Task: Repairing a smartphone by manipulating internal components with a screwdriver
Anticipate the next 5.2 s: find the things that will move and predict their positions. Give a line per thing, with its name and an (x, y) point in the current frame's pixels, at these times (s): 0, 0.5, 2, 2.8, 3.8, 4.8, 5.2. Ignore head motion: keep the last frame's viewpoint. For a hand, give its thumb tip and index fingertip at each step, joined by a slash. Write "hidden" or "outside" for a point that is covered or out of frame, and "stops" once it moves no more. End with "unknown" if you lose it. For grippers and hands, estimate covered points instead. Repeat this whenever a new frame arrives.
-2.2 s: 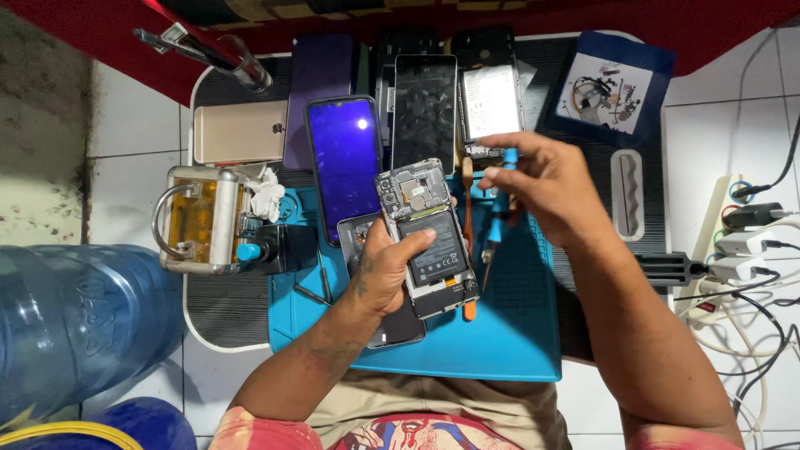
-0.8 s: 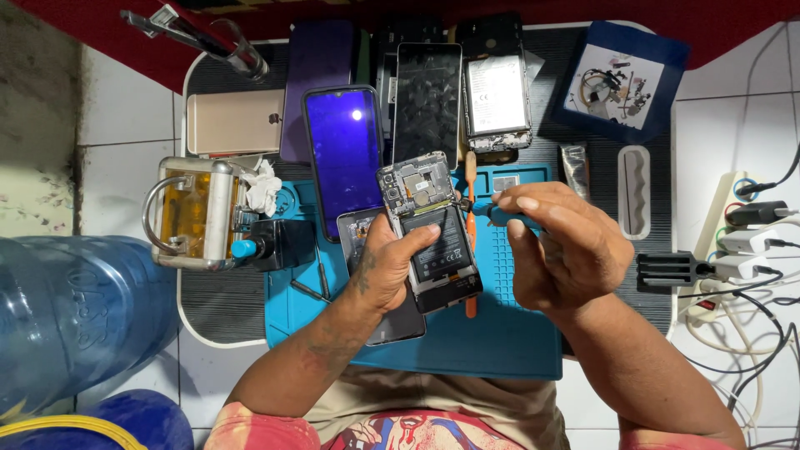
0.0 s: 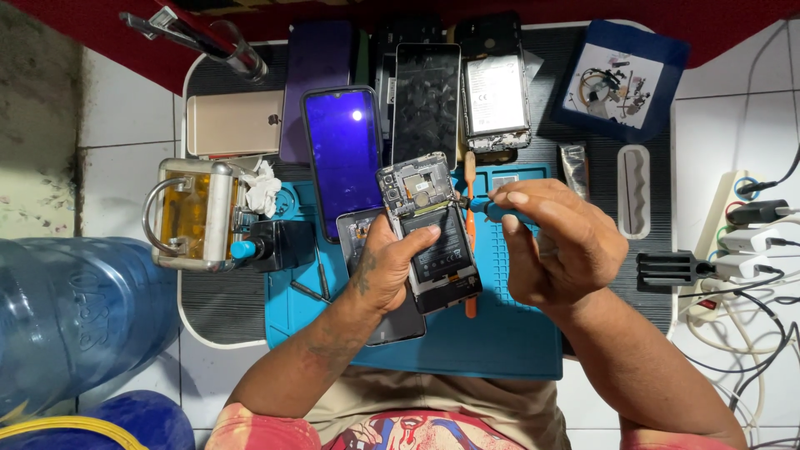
left hand: (438, 228)/(432, 202) (439, 228)/(438, 205) (442, 229)/(443, 199) (443, 232)/(441, 197) (444, 233)/(446, 202) (451, 228)/(450, 193) (453, 230)/(454, 192)
right hand: (512, 211)/(517, 201) (507, 219)/(505, 201) (486, 206)/(494, 190) (495, 227)/(486, 196) (495, 224)/(511, 194) (502, 211)/(500, 190) (515, 210)/(532, 174)

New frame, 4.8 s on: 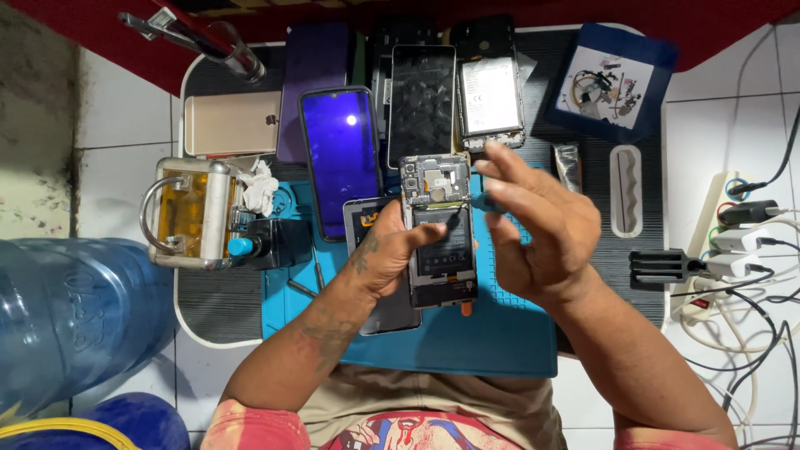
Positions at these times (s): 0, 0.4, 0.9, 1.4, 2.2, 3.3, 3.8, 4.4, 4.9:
right hand: (497, 208)/(495, 187) (510, 207)/(526, 170) (505, 206)/(511, 170) (506, 208)/(512, 166) (503, 209)/(501, 175) (480, 219)/(476, 195) (492, 211)/(481, 195) (505, 207)/(493, 190) (501, 207)/(503, 174)

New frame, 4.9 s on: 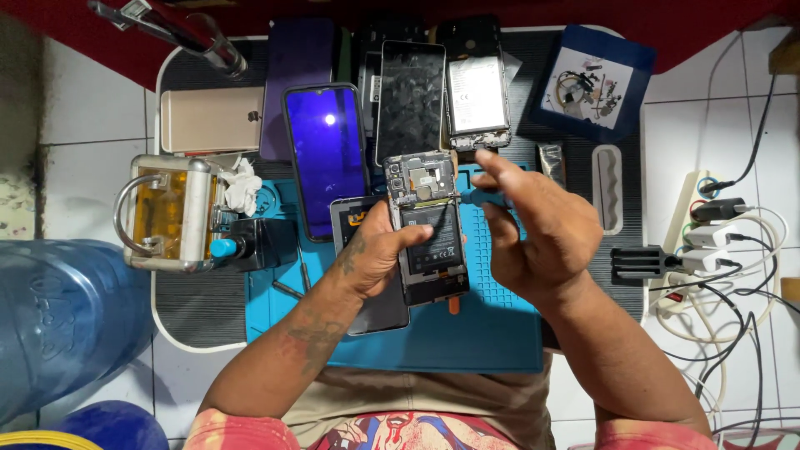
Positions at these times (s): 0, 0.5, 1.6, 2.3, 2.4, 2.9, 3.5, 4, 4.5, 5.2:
opened smartphone with exposed black battery: (426, 228) (426, 227) (425, 227) (425, 226) (425, 225) (425, 234) (438, 246) (434, 242) stops
blue precision screwdriver: (485, 198) (480, 197) (485, 196) (489, 197) (491, 197) (532, 170) (522, 154) (505, 164) (501, 165) (485, 181)
left hand: (437, 232)/(425, 194) (445, 231)/(430, 195) (429, 232)/(417, 194) (441, 231)/(428, 191) (440, 231)/(427, 192) (419, 214)/(425, 178) (430, 224)/(441, 176) (428, 226)/(435, 224) (432, 223)/(431, 231) (434, 223)/(436, 225)
right hand: (490, 206)/(492, 174) (491, 205)/(481, 187) (493, 203)/(503, 171) (498, 201)/(513, 175) (498, 201)/(515, 176) (561, 159)/(626, 98) (554, 136)/(583, 74) (529, 146)/(550, 86) (522, 147)/(544, 90) (503, 164)/(514, 98)

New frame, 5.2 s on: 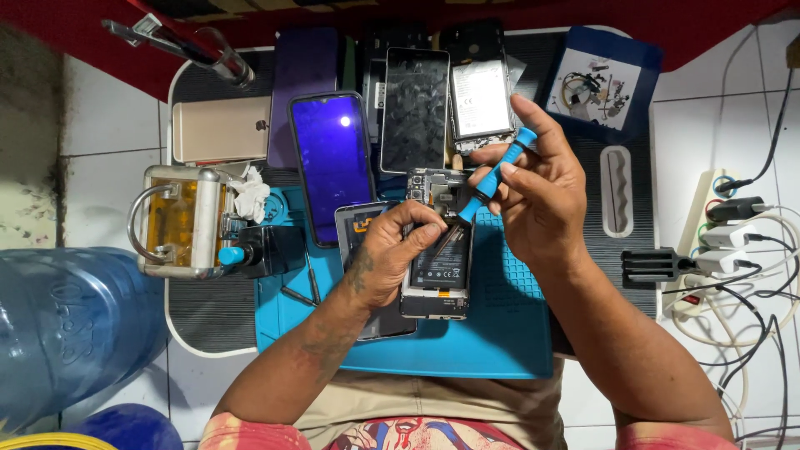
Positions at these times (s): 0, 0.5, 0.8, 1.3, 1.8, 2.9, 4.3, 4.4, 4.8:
blue precision screwdriver: (489, 185) (484, 187) (484, 188) (483, 188) (483, 189) (496, 192) (491, 207) (491, 207) (476, 215)
left hand: (438, 227)/(440, 229) (442, 233)/(440, 235) (443, 235)/(440, 235) (444, 235)/(440, 235) (443, 235)/(443, 233) (435, 232)/(446, 210) (432, 236)/(412, 160) (432, 236)/(412, 161) (447, 247)/(418, 156)
right hand: (506, 167)/(517, 101) (496, 171)/(506, 106) (497, 172)/(507, 107) (493, 175)/(508, 108) (496, 176)/(507, 108) (514, 178)/(532, 103) (502, 206)/(526, 175) (501, 207)/(525, 174) (476, 220)/(477, 208)

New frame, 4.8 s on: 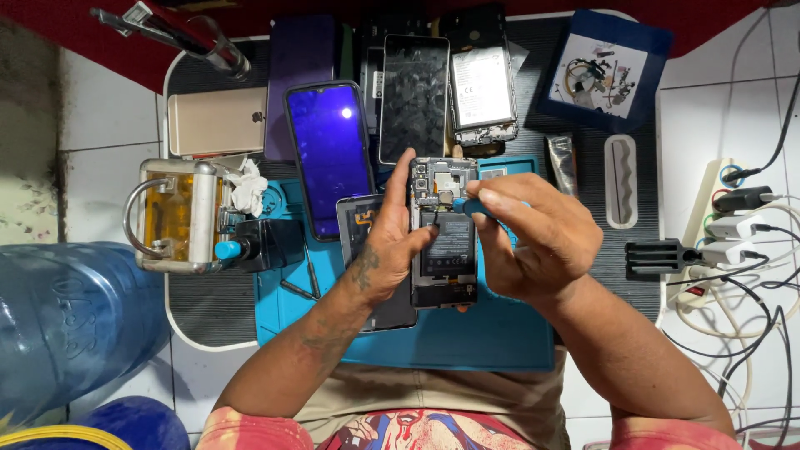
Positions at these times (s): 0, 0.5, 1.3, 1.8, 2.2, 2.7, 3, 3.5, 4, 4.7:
blue precision screwdriver: (476, 207) (461, 209) (450, 212) (451, 213) (466, 211) (458, 213) (454, 210) (451, 210) (460, 211) (465, 209)
right hand: (476, 212)/(477, 200) (463, 212)/(448, 209) (463, 211)/(440, 217) (466, 216)/(443, 217) (467, 215)/(440, 211) (462, 223)/(443, 215) (459, 219)/(450, 202) (460, 230)/(449, 202) (461, 218)/(442, 203) (467, 216)/(458, 184)

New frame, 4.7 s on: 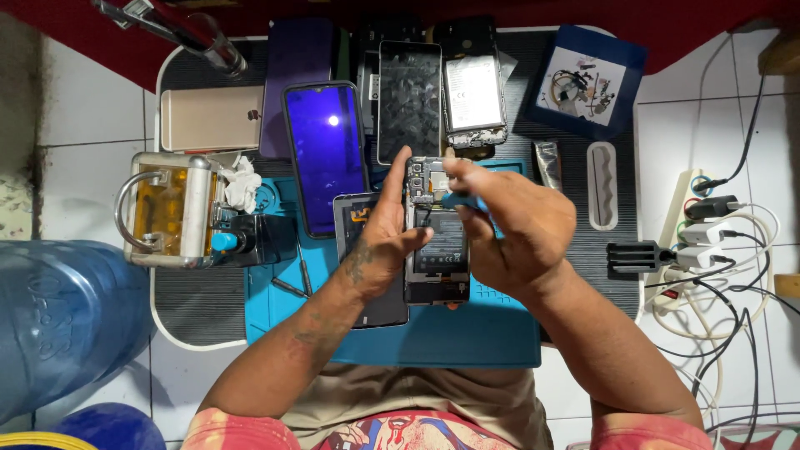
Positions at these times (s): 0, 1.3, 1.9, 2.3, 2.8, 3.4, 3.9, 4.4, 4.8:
left hand: (440, 228)/(408, 140) (446, 233)/(414, 143) (450, 237)/(414, 141) (445, 233)/(411, 141) (443, 235)/(405, 144) (447, 236)/(406, 141) stops

